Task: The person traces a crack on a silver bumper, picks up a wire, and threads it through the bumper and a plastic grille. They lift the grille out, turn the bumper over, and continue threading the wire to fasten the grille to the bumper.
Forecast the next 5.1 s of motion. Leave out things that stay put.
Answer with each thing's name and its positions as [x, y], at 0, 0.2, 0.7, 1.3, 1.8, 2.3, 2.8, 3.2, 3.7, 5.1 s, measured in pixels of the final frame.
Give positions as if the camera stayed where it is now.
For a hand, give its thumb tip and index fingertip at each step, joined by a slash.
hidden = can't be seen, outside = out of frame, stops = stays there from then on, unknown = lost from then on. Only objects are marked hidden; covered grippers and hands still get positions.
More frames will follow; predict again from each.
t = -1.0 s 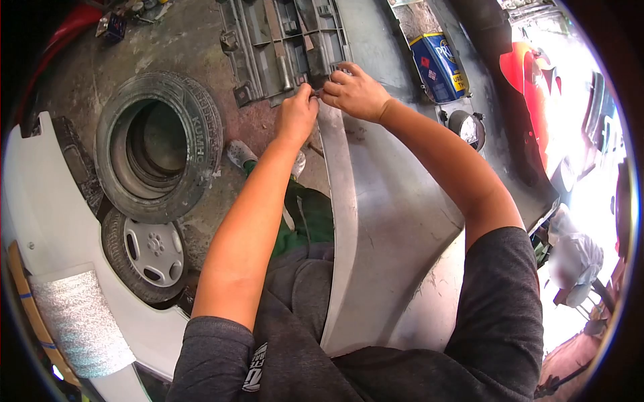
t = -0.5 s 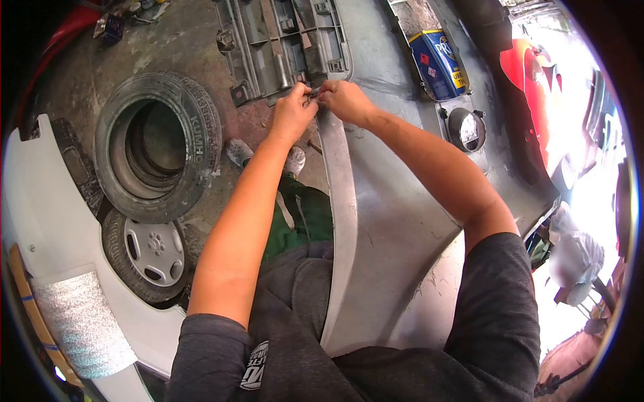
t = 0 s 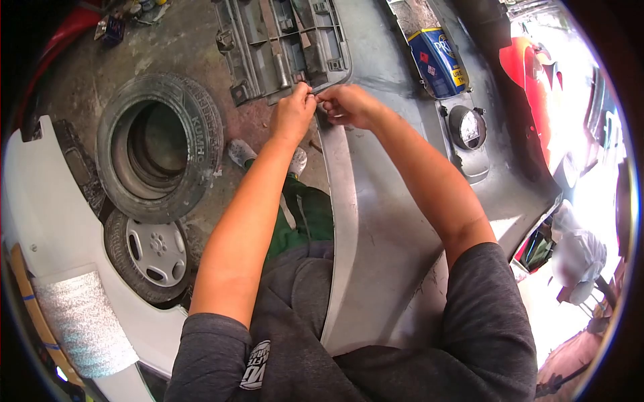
left hand: [312, 95]/[307, 90] [312, 95]/[308, 91] [312, 95]/[308, 92] [312, 94]/[307, 91] [311, 93]/[306, 89] [313, 102]/[306, 89] [315, 102]/[306, 88] [312, 102]/[305, 88] [311, 103]/[307, 90] [310, 109]/[297, 90]
right hand: [323, 96]/[319, 100] [325, 98]/[319, 96] [318, 91]/[317, 93] [325, 99]/[318, 96] [323, 98]/[317, 95] [317, 96]/[313, 91] [313, 90]/[313, 95] [336, 99]/[328, 93] [321, 100]/[319, 97] [397, 160]/[402, 148]

